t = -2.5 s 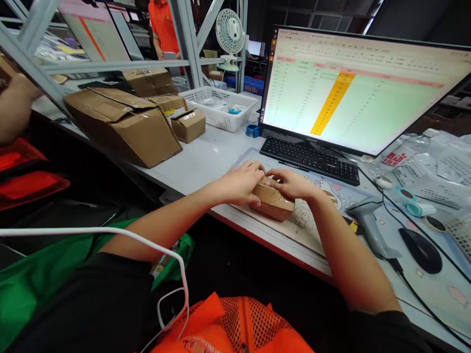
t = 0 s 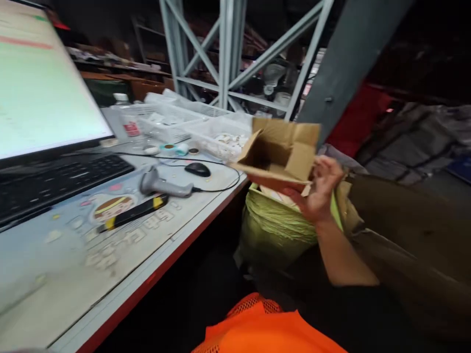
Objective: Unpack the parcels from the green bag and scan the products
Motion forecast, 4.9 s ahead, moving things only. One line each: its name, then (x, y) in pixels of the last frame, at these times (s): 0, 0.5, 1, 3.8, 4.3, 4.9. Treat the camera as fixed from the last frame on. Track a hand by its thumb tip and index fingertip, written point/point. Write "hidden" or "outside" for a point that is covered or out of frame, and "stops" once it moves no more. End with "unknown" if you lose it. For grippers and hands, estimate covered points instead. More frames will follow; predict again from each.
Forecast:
right hand: (278, 188)/(320, 151) (326, 160)/(331, 157) (201, 261)/(193, 256) unknown

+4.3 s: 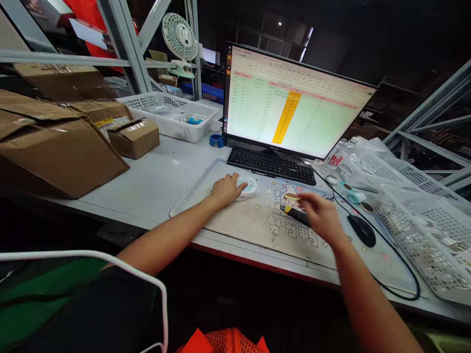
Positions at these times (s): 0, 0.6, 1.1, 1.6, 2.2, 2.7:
round white container with blue label: (247, 185) (277, 179) (260, 194) stops
clear plastic wrap: (245, 192) (237, 186) (248, 209) stops
gray barcode scanner: (331, 216) (331, 216) (326, 209) (303, 211) (326, 196) (333, 209)
left hand: (246, 184)/(238, 178) (240, 174)/(243, 181) (262, 198)/(255, 186) stops
right hand: (297, 199)/(292, 194) (281, 182)/(280, 182) (319, 208)/(332, 202) (302, 223)/(302, 221) (321, 204)/(327, 197) (288, 177)/(292, 170)

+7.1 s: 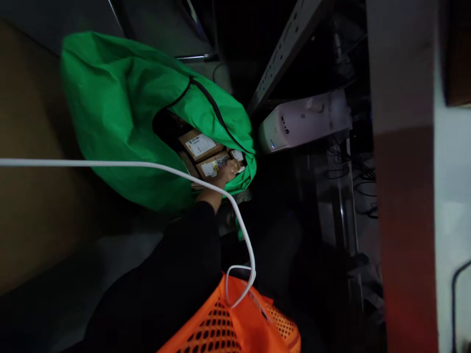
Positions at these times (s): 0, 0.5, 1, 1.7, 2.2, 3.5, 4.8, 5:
taped cardboard box with shipping label: hidden (371, 280) outside outside outside outside outside outside

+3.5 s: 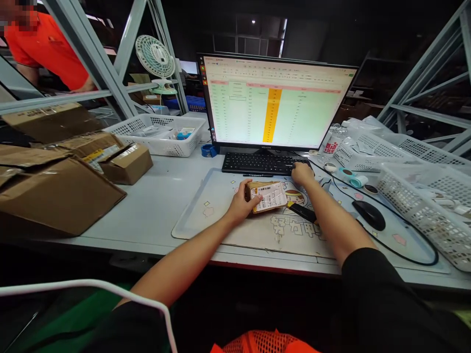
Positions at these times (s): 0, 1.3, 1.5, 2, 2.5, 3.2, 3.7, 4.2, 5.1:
taped cardboard box with shipping label: (266, 196) (266, 197) (268, 198) (265, 193) (267, 196) (266, 199) (253, 181) (267, 193) (263, 188)
black and yellow utility knife: (301, 211) (301, 211) (301, 211) (307, 212) (305, 206) (307, 206) (310, 206) (292, 205) (296, 194)
left hand: (261, 197)/(252, 181) (262, 199)/(252, 181) (263, 200)/(252, 180) (261, 206)/(257, 180) (264, 211)/(258, 184) (261, 208)/(257, 188) (254, 193)/(247, 168) (263, 203)/(273, 177) (261, 200)/(258, 175)

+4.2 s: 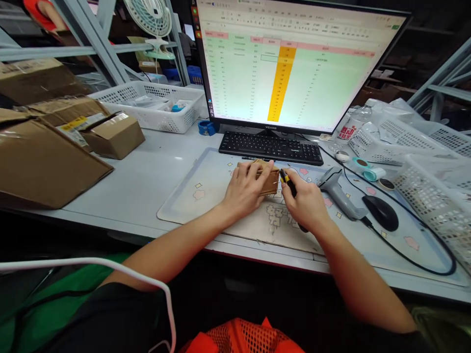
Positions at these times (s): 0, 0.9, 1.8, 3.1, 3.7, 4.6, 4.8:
taped cardboard box with shipping label: (265, 179) (261, 173) (263, 186) (262, 186) (269, 194) (269, 191) (268, 188)
black and yellow utility knife: (293, 195) (298, 183) (298, 188) (320, 200) stops
left hand: (260, 191)/(274, 161) (257, 187)/(256, 158) (257, 199)/(254, 161) (257, 160)/(251, 170) (263, 183)/(267, 190) (253, 191)/(257, 182) (258, 183)/(259, 168)
right hand: (283, 184)/(281, 170) (294, 182)/(283, 170) (294, 185)/(289, 174) (270, 193)/(266, 183) (277, 193)/(277, 205) (275, 191)/(264, 187) (269, 196)/(264, 193)

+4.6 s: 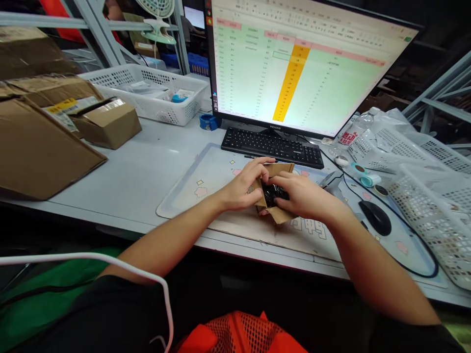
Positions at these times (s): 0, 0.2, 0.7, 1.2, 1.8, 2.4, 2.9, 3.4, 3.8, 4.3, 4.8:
taped cardboard box with shipping label: (274, 193) (273, 189) (277, 186) (264, 166) (255, 155) (259, 156) (255, 155) (226, 121) (213, 154) (218, 160) (218, 160)
dark item in clear wrapper: hidden hidden hidden (284, 165) (280, 195) (265, 201) stops
dark reddish item in clear wrapper: hidden hidden hidden (307, 161) (291, 194) stops
black wrapped item with white label: hidden hidden hidden hidden hidden hidden hidden (295, 171) (289, 180) (285, 172) (280, 177)
left hand: (260, 192)/(264, 184) (266, 185)/(266, 170) (272, 212)/(264, 151) (253, 182)/(257, 142) (243, 165)/(242, 134) (246, 167)/(248, 136) (242, 164)/(246, 136) (225, 140)/(197, 113) (212, 162)/(183, 124) (289, 182)/(286, 166) (285, 183)/(286, 175)
right hand: (280, 193)/(269, 188) (272, 197)/(267, 194) (268, 196)/(267, 191) (297, 164)/(296, 150) (281, 181)/(282, 176) (262, 158)/(254, 156) unknown

